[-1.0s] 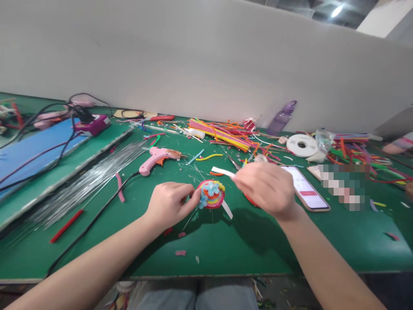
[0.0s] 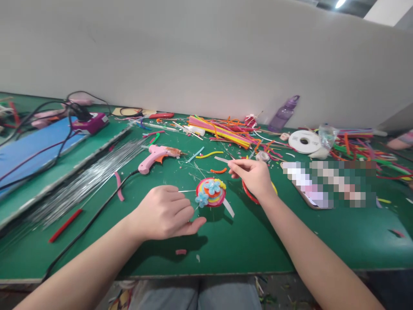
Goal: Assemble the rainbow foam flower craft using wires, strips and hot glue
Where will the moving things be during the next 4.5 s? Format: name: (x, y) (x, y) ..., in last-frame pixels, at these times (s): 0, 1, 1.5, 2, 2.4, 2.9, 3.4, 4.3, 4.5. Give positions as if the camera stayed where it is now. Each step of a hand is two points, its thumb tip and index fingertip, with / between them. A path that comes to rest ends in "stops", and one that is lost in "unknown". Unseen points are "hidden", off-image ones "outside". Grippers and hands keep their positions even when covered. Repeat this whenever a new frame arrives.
short white ribbon strip: (225, 161) (242, 148) (233, 152) (228, 159) (191, 147) (187, 154) (189, 155) (193, 156) (195, 159)
round rainbow craft with blue flowers: (211, 193) (214, 193) (219, 199) stops
left hand: (202, 216)/(179, 222) (205, 224)/(195, 220) (197, 198)/(199, 202) (221, 157)/(219, 157) (185, 150)/(182, 153) (182, 157)/(183, 156) (182, 155)/(185, 154) (185, 158)/(187, 157) (188, 162)/(191, 161)
right hand: (230, 163)/(229, 166) (240, 159)/(235, 154) (237, 164)/(229, 160) (234, 170)/(227, 169) (252, 153)/(245, 153) (244, 157)/(241, 148) (213, 155)/(203, 153) (199, 164)/(197, 161) (200, 164)/(199, 162)

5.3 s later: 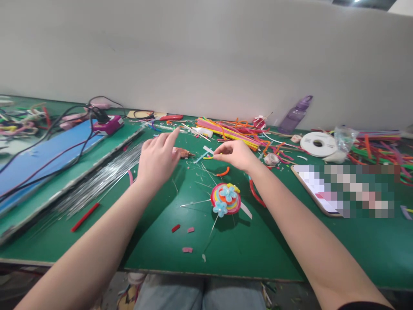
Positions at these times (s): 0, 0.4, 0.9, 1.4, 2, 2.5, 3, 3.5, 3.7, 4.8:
pink hot glue gun: (177, 153) (168, 154) stops
left hand: (182, 151)/(181, 133) (174, 162)/(160, 163) (174, 160)/(159, 166) (175, 158)/(164, 163) stops

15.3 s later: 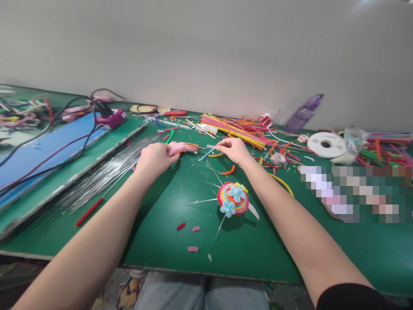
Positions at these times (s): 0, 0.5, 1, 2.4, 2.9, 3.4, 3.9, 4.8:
short white ribbon strip: (212, 146) (216, 141) (224, 123) (288, 231) (253, 239) (246, 227) (248, 227) (243, 223)
left hand: (180, 156)/(170, 161) (183, 158)/(172, 158) (183, 158)/(171, 155) (181, 143)/(178, 140) (184, 144)/(182, 142) (191, 148)/(188, 150) (191, 148)/(189, 151) (213, 170)/(214, 166)
right hand: (217, 148)/(216, 149) (220, 144)/(219, 143) (230, 126)/(229, 125) (294, 242)/(296, 239) (259, 254)/(259, 260) (250, 241)/(250, 247) (253, 240)/(253, 250) (246, 237)/(244, 240)

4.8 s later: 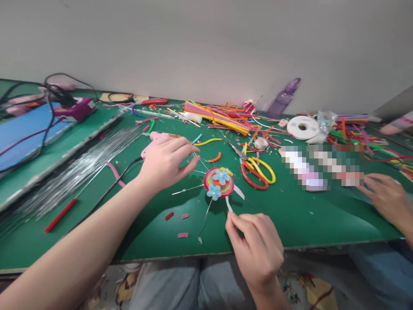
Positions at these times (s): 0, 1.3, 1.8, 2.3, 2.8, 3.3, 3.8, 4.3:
left hand: (196, 157)/(198, 154) (219, 193)/(227, 175) stops
right hand: (232, 217)/(230, 220) (230, 210)/(231, 205) (230, 210)/(231, 206) (228, 209)/(231, 205) (228, 206)/(229, 203) stops

